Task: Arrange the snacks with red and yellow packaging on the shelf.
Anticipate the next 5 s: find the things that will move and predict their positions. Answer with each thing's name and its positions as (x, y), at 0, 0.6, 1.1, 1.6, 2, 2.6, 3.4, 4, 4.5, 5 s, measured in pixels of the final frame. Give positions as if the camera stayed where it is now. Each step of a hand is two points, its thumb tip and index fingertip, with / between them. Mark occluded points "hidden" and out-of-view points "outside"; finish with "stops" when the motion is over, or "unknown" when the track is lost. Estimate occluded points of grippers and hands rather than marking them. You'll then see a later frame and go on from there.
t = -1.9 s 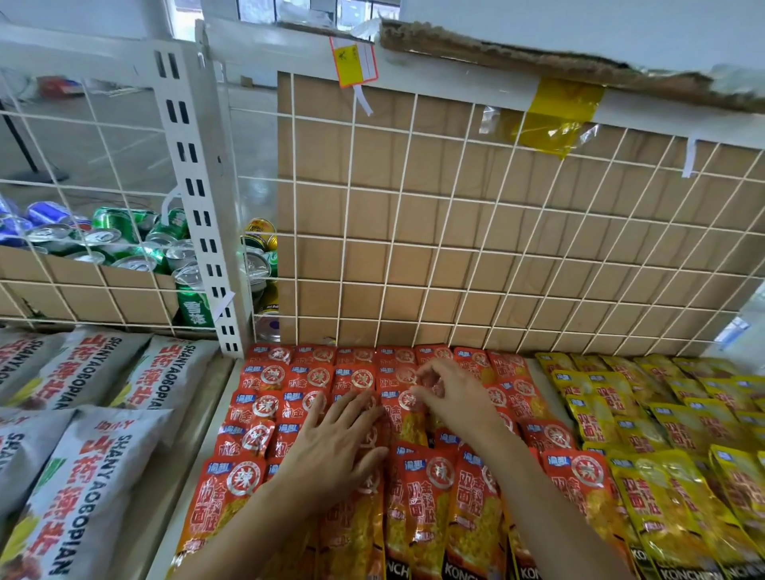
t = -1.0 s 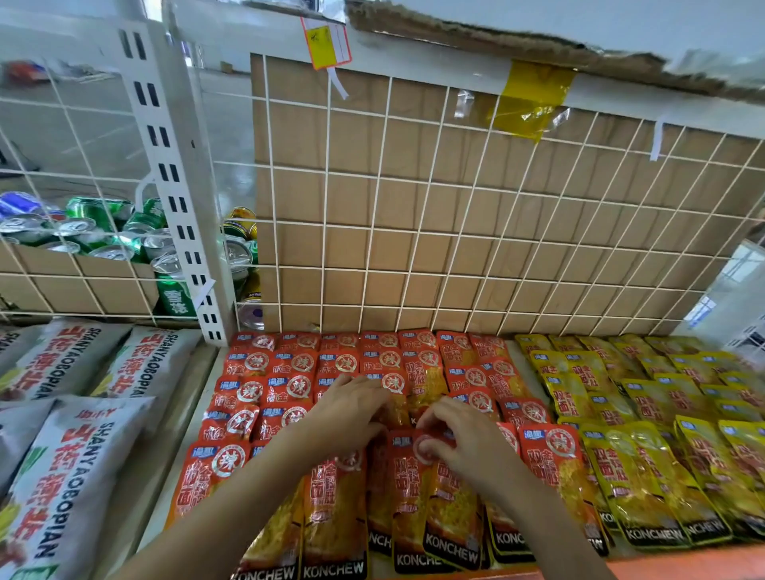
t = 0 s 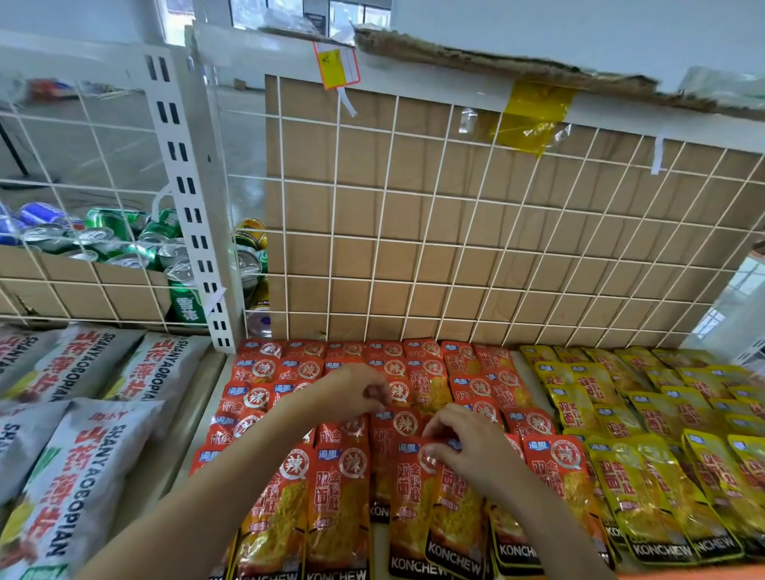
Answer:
red and yellow KONCHEW snack packet: (514, 508) (514, 508) (514, 508) (514, 508) (514, 508) (514, 508) (501, 506) (493, 505) (499, 507) (484, 499)
left hand: (384, 403)/(391, 401) (380, 399)/(389, 393) (381, 403)/(392, 397) (383, 403)/(394, 397) (383, 404)/(394, 399) (388, 407)/(395, 398) (421, 492)/(404, 446) (420, 490)/(406, 451) (418, 487)/(416, 446) (420, 429)/(405, 385)
right hand: (416, 442)/(422, 436) (409, 434)/(413, 435) (394, 431)/(396, 436) (392, 437)/(394, 443) (394, 435)/(394, 440) (468, 419)/(468, 416) (434, 469)/(444, 466) (466, 496)/(457, 419) (483, 471)/(469, 410) (439, 422)/(441, 413)

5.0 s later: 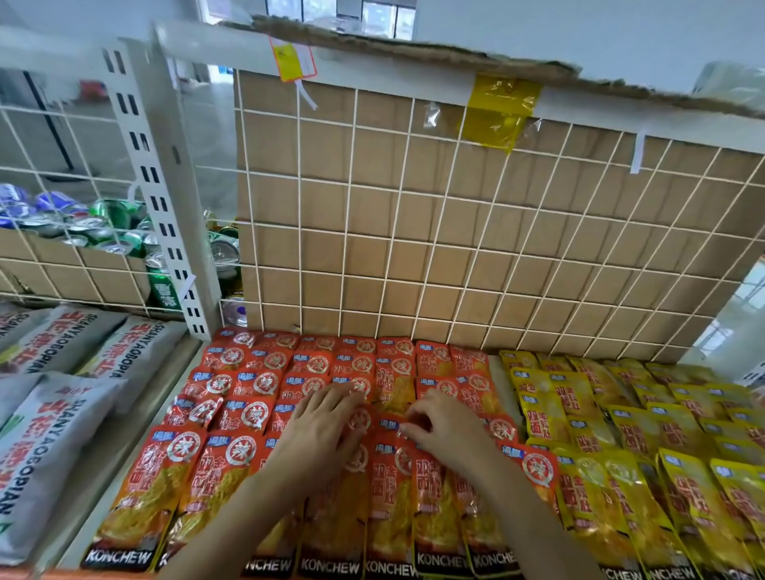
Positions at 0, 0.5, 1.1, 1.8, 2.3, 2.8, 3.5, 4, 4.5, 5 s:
red and yellow KONCHEW snack packet: (391, 502) (391, 472) (391, 471) (392, 466) stops
left hand: (365, 426)/(365, 382) (362, 428)/(371, 406) (368, 419)/(372, 380) (364, 419)/(363, 405) (364, 419)/(369, 396) (369, 415)/(369, 404) (361, 392)/(364, 391) (368, 395)/(377, 377) (375, 393)/(383, 367) (394, 409)/(396, 364)
right hand: (394, 421)/(402, 413) (398, 378)/(401, 385) (394, 370)/(398, 365) (399, 402)/(407, 406) (405, 401)/(410, 405) (401, 403)/(408, 406) (403, 401)/(408, 401) (401, 400)/(406, 401) (403, 387)/(407, 389) (401, 353)/(410, 354)

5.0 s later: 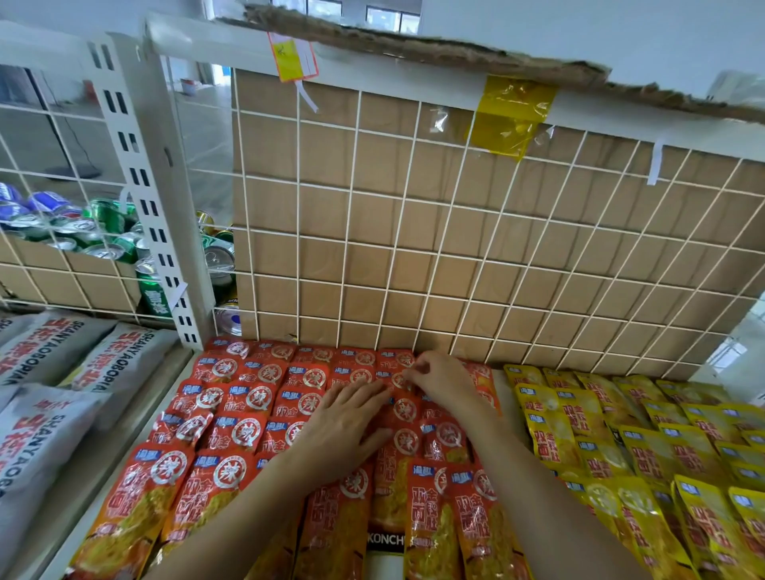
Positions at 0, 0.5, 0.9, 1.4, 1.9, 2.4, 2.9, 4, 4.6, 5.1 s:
red and yellow KONCHEW snack packet: (391, 486) (391, 486) (391, 486) (391, 486) (391, 486) (391, 486) (391, 486) (400, 537) (398, 543) (402, 535)
red and yellow KONCHEW snack packet: (485, 527) (485, 527) (485, 527) (485, 527) (485, 527) (485, 527) (485, 527) (489, 554) stops
left hand: (394, 430)/(397, 379) (392, 427)/(399, 381) (400, 431)/(385, 372) (390, 428)/(383, 369) (391, 429)/(387, 378) (385, 410)/(381, 411) (400, 410)/(402, 403) (406, 457)/(414, 452) (379, 505)/(379, 445) (369, 495)/(356, 457)
right hand: (402, 366)/(411, 368) (405, 364)/(410, 371) (406, 364)/(414, 367) (402, 393)/(410, 398) (402, 393)/(409, 393) (428, 419)/(437, 422) (471, 452)/(474, 445) (463, 505)/(456, 446) (392, 490)/(407, 433) (411, 451)/(404, 448)

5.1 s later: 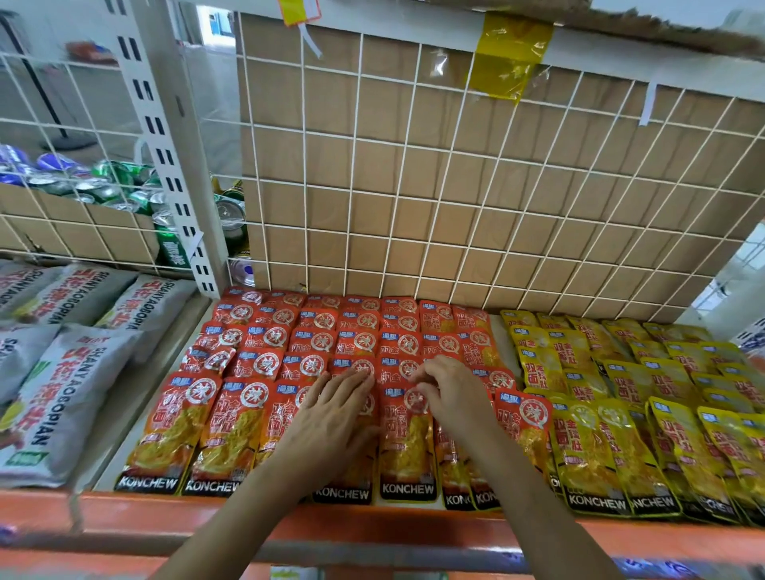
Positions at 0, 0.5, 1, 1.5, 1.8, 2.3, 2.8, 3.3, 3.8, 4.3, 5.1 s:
left hand: (378, 411)/(365, 385) (378, 418)/(367, 379) (386, 450)/(389, 404) (389, 470)/(407, 429) (390, 474)/(408, 434) (391, 437)/(399, 389) (400, 417)/(407, 392) (396, 414)/(403, 399) (398, 415)/(403, 398) (404, 408)/(410, 369) (408, 398)/(415, 355)
right hand: (414, 378)/(407, 377) (411, 382)/(403, 382) (409, 375)/(404, 372) (398, 373)/(397, 344) (401, 375)/(397, 346) (407, 358)/(405, 334) (405, 329)/(407, 332) (408, 329)/(408, 333) (405, 332)/(403, 336) (406, 317)/(405, 310) (398, 328)/(401, 307)

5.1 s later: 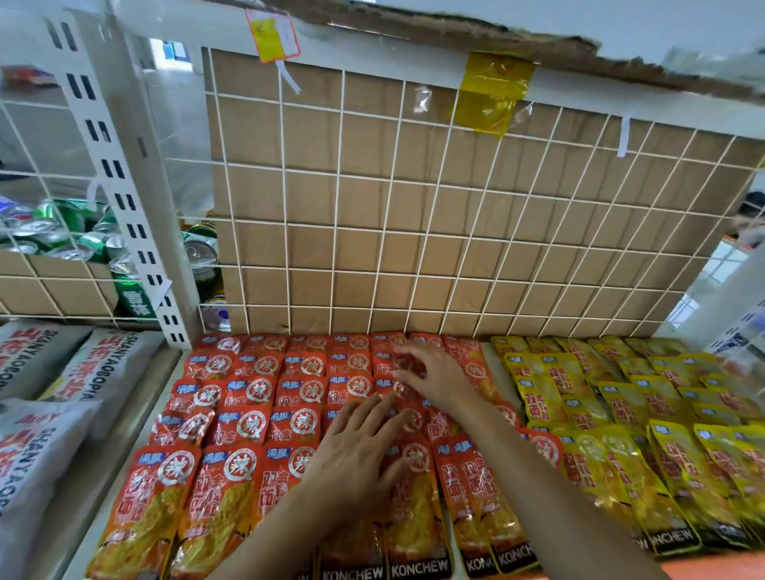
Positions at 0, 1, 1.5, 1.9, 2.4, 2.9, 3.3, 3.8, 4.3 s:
red and yellow KONCHEW snack packet: (498, 505) (494, 499) (488, 502) (496, 500) (517, 499) (521, 499) (523, 487) stops
left hand: (416, 454)/(415, 399) (480, 454)/(475, 411) (486, 460)/(478, 421) (498, 452)/(502, 427) (498, 421)/(503, 410) (432, 381)/(436, 375) (433, 363)/(432, 353) (439, 368)/(434, 357) (441, 366)/(435, 356)
right hand: (392, 368)/(392, 344) (493, 401)/(483, 385) (522, 432)/(515, 418) (518, 424)/(511, 413) (516, 454)/(506, 407) (515, 446)/(498, 408) (490, 386)/(480, 362) (464, 367)/(449, 352) (471, 359)/(470, 352)

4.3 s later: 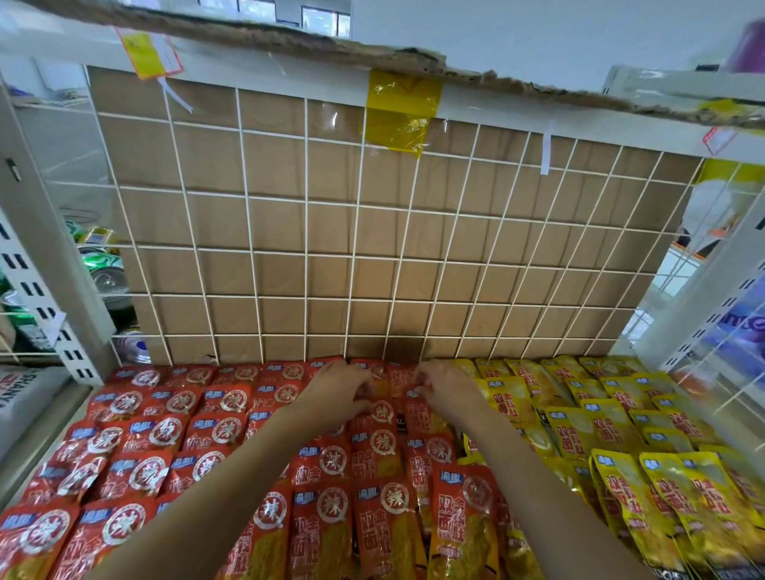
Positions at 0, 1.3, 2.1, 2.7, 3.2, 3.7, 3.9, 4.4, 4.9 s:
red and yellow KONCHEW snack packet: (464, 527) (464, 527) (464, 527) (464, 527) (464, 527) (464, 527) (464, 527) (464, 527) (455, 541)
left hand: (377, 395)/(373, 384) (369, 377)/(373, 373) (369, 376)/(372, 377) (370, 378)/(375, 377) (363, 392)/(370, 368) (350, 390)/(365, 373) (347, 395)/(366, 381) (350, 391)/(366, 379) (400, 517)/(409, 455)
right hand: (413, 386)/(412, 378) (398, 400)/(399, 370) (399, 402)/(400, 371) (377, 424)/(388, 408) (380, 431)/(387, 418) (382, 405)/(382, 402) (385, 402)/(386, 397) (385, 392)/(388, 391) (416, 442)/(415, 436)

